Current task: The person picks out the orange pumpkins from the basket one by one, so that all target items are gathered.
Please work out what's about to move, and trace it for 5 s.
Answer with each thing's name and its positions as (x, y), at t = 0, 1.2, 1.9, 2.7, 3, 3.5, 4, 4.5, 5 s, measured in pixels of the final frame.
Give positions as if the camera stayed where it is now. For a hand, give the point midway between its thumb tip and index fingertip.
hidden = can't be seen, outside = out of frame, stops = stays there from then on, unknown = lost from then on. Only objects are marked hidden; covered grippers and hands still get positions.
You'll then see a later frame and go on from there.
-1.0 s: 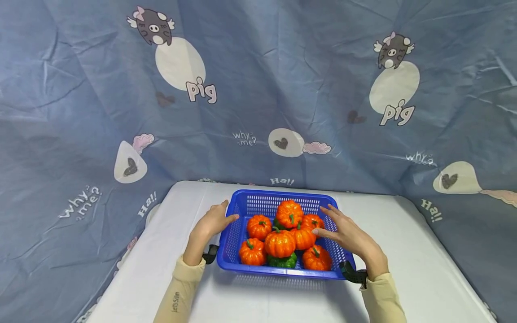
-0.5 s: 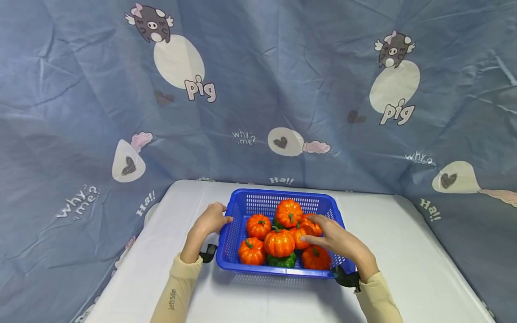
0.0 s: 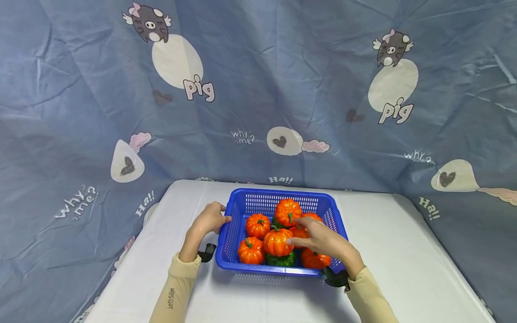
orange pumpkin: (279, 242) (278, 244) (279, 243) (301, 230) (320, 219) (346, 205) (362, 201) (363, 207) (362, 212)
right hand: (286, 231) (274, 239) (275, 237) (298, 224) (315, 215) (344, 203) (361, 200) (362, 205) (361, 211)

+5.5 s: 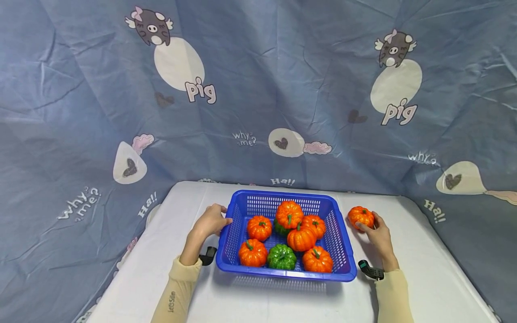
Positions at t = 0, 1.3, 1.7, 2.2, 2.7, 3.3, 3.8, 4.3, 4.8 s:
right hand: (361, 218) (362, 218) (365, 214) (368, 203) (357, 198) (333, 201) (314, 210) (305, 218) (301, 225)

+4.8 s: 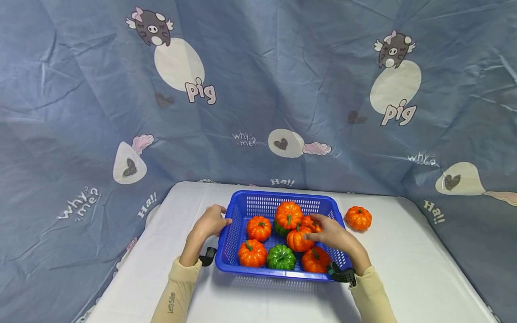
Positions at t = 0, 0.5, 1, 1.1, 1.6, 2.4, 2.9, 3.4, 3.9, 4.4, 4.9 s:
orange pumpkin: (301, 239) (301, 239) (300, 238) (299, 238) (298, 238) (298, 239) (299, 241) (305, 238) (316, 230) (342, 220) (367, 214)
right hand: (301, 225) (298, 232) (297, 231) (296, 231) (293, 238) (293, 237) (296, 238) (301, 235) (314, 228) (339, 217) (363, 212)

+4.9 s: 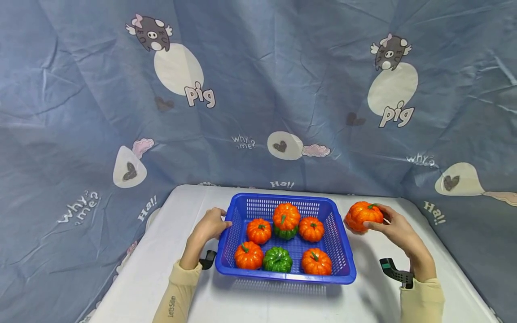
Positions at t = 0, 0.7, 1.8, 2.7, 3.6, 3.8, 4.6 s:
orange pumpkin: (367, 215) (388, 219) (385, 230) stops
right hand: (363, 213) (382, 219) (385, 229) (385, 232) (384, 213) (377, 209) (330, 209)

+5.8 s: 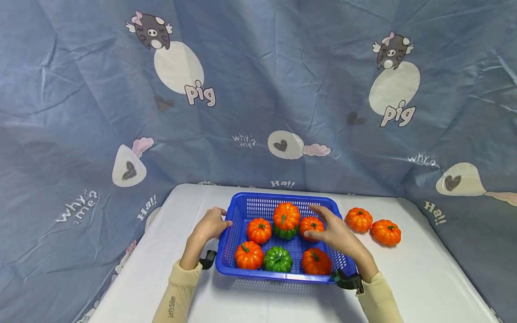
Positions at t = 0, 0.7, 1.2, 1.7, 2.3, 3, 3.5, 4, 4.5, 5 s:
orange pumpkin: (287, 216) (287, 216) (286, 216) (286, 218) (299, 217) (316, 224) (349, 213) (371, 218) (368, 231) (364, 232)
right hand: (301, 218) (288, 211) (283, 213) (282, 215) (295, 214) (314, 220) (347, 212) (368, 217) (363, 231) (360, 231)

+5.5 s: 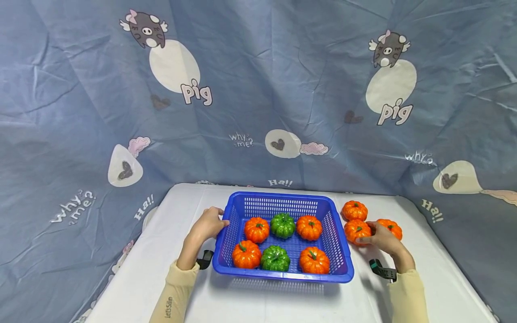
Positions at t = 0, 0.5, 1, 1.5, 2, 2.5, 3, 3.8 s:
right hand: (355, 232) (359, 227) (360, 218) (352, 213) (332, 218) (315, 229) (309, 245) (310, 258)

